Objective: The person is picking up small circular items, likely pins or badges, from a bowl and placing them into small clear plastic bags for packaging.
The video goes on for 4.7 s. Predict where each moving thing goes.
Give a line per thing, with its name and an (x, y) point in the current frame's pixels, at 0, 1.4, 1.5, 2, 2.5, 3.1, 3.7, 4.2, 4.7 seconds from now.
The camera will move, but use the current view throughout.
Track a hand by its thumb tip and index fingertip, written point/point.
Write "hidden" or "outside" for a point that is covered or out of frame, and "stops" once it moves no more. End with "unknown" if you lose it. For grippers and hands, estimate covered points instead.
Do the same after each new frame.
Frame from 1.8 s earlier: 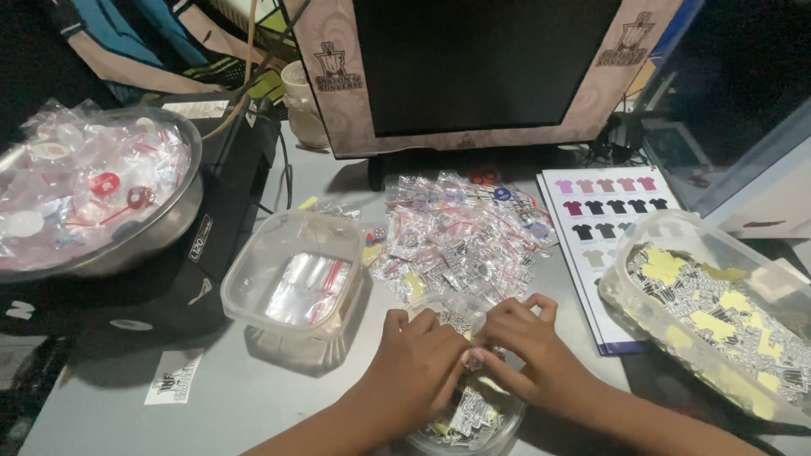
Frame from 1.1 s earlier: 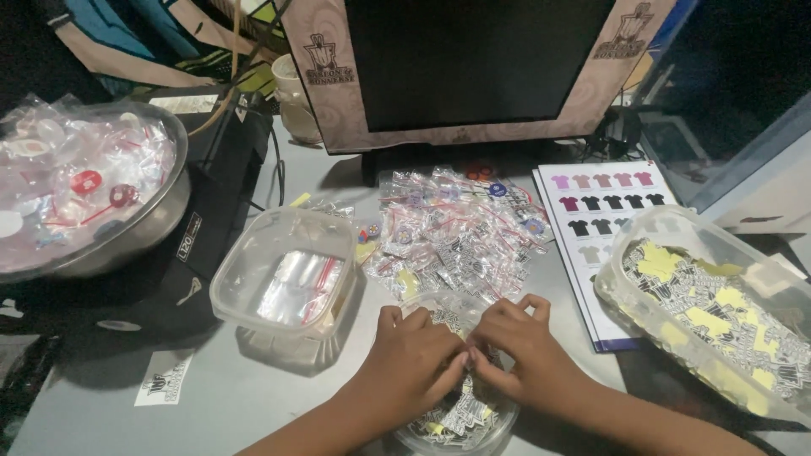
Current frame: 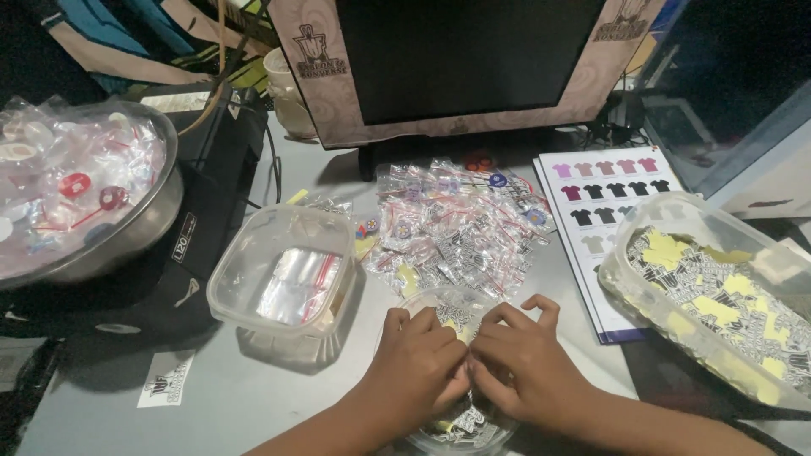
small clear zip bag with red seal: (468, 356) (456, 310) (456, 311) (465, 327) (462, 323) (451, 336) (432, 312) stops
left hand: (463, 359)/(452, 365) (454, 329)/(434, 268) (465, 344)/(457, 288) (456, 333)/(464, 313) (465, 339)/(450, 305) (475, 351)/(455, 313) (456, 332)/(438, 288) stops
right hand: (473, 362)/(485, 373) (488, 305)/(482, 306) (482, 311)/(480, 312) (475, 325)/(473, 331) (486, 331)/(480, 334) (474, 345)/(448, 344) (474, 360)/(474, 331) (472, 370)/(479, 335) (469, 328)/(474, 334)

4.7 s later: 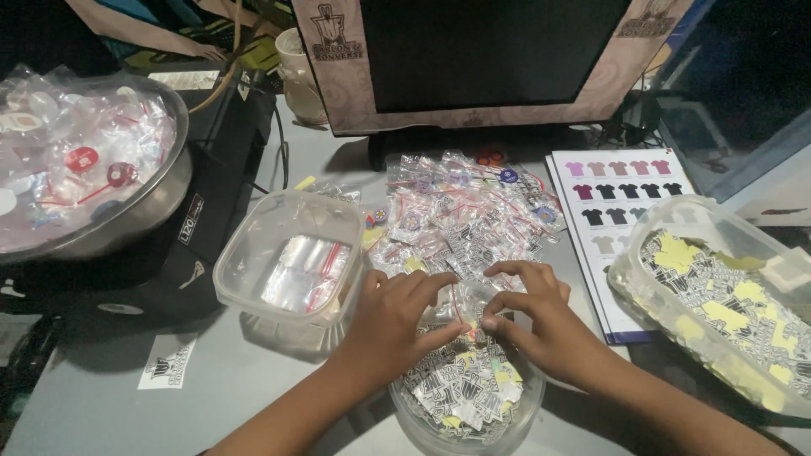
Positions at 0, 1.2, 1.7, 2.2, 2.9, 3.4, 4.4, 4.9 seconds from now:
small clear zip bag with red seal: (446, 307) (459, 322) (472, 329) (474, 331) (476, 333) (477, 333) (476, 332) (462, 316)
black-and-white logo sticker: (488, 326) (495, 335) (492, 333) (485, 335) (489, 337) (488, 339) (487, 335) (472, 318)
left hand: (465, 328)/(455, 283) (473, 346)/(470, 295) (474, 344)/(482, 307) (478, 340)/(490, 303) (489, 355)/(492, 305) (490, 353)/(496, 303) (496, 377)/(488, 312) (463, 329)/(463, 304)
right hand: (480, 324)/(484, 331) (486, 321)/(489, 318) (484, 325)/(492, 324) (486, 331)/(491, 328) (486, 328)/(509, 326) (489, 326)/(488, 312) (485, 332)/(497, 327) (488, 322)/(478, 319)

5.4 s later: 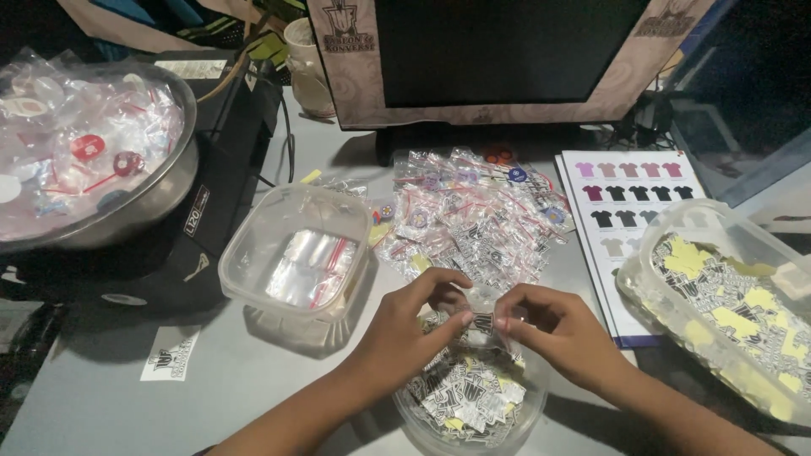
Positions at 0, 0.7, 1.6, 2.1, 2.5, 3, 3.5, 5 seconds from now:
small clear zip bag with red seal: (470, 312) (470, 306) (471, 321) (459, 309) (456, 305) (469, 315) (473, 319) (479, 332)
black-and-white logo sticker: hidden hidden hidden hidden (510, 299) (515, 314) (515, 327) (498, 336)
left hand: (470, 318)/(468, 288) (463, 307)/(462, 281) (494, 354)/(486, 297) (481, 333)/(469, 286) (477, 328)/(466, 282) (486, 344)/(481, 294) (487, 343)/(483, 296) (497, 353)/(480, 308)
right hand: (493, 325)/(495, 329) (503, 309)/(495, 298) (495, 332)/(503, 294) (489, 358)/(497, 327) (519, 302)/(524, 303) (496, 321)/(502, 291) (500, 331)/(501, 288) (493, 326)/(495, 327)

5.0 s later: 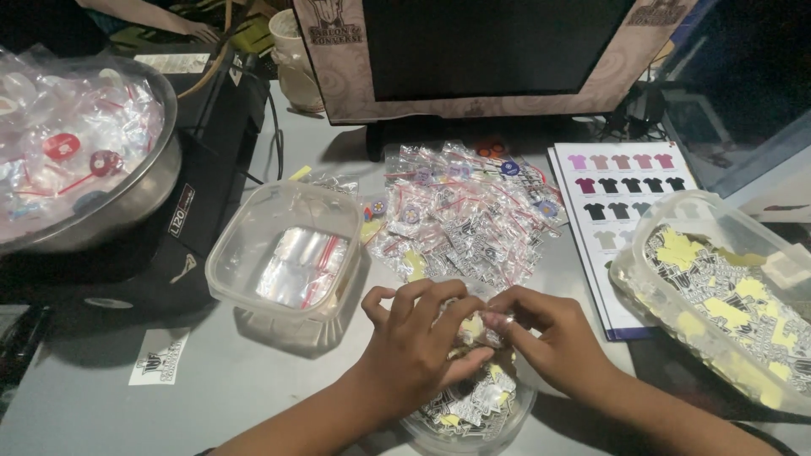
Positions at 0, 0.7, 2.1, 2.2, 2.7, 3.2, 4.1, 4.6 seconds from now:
small clear zip bag with red seal: (473, 329) (481, 333) (462, 324) (462, 327) (469, 333) (471, 326) (469, 311) (472, 309)
black-and-white logo sticker: (492, 332) (491, 332) (490, 325) (490, 328) (485, 338) (484, 332) (475, 315) (473, 310)
left hand: (490, 350)/(473, 305) (477, 339)/(463, 341) (460, 318)/(459, 312) (466, 326)/(463, 318) (472, 322)/(467, 322) (482, 335)/(483, 311) (463, 315)/(470, 284) (458, 312)/(478, 280)
right hand: (487, 322)/(488, 323) (482, 334)/(485, 330) (484, 334)/(487, 336) (479, 336)/(493, 337) (483, 341)/(480, 330) (486, 327)/(509, 331) (488, 319)/(489, 318) (494, 308)/(496, 308)

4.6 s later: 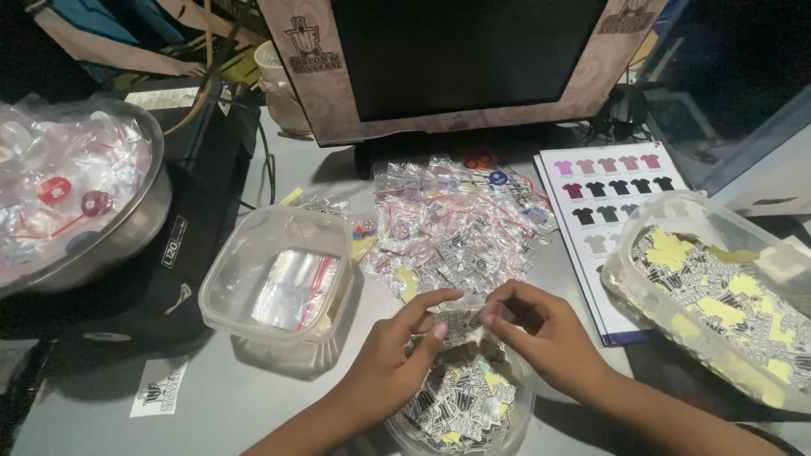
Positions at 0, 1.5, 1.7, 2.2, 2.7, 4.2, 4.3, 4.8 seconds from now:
small clear zip bag with red seal: (459, 323) (462, 322) (459, 321) (464, 331) (461, 324) (440, 316) stops
left hand: (443, 328)/(462, 294) (454, 334)/(464, 296) (447, 325)/(451, 317) (455, 331)/(460, 321) (445, 322)/(448, 300) (456, 338)/(441, 295) stops
right hand: (481, 321)/(484, 320) (481, 326)/(479, 320) (479, 322)/(475, 318) (479, 333)/(483, 327) (480, 329)/(481, 326) (469, 331)/(466, 322) (458, 341)/(464, 320) (455, 345)/(459, 320)

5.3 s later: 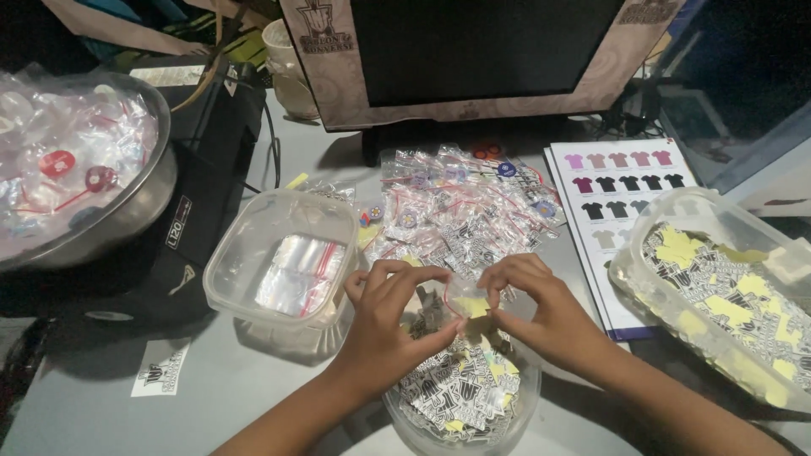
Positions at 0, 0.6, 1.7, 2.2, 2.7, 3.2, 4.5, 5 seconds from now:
small clear zip bag with red seal: (438, 304) (453, 310) (470, 326) (471, 333) (492, 337) (469, 326) (484, 338) (488, 336)
logo sticker with yellow backing: (474, 307) (486, 300) (482, 322) (479, 335) (499, 347) (477, 329) (487, 338) (490, 337)
left hand: (461, 328)/(450, 283) (462, 325)/(459, 289) (466, 325)/(473, 300) (477, 337)/(477, 311) (486, 351)/(493, 332) (462, 322)/(463, 310) (468, 337)/(465, 332) (474, 342)/(466, 314)
right hand: (487, 311)/(492, 309) (492, 311)/(495, 308) (481, 321)/(494, 322) (477, 330)/(487, 327) (491, 339)/(472, 320) (483, 323)/(494, 326) (479, 335)/(484, 333) (487, 336)/(485, 329)

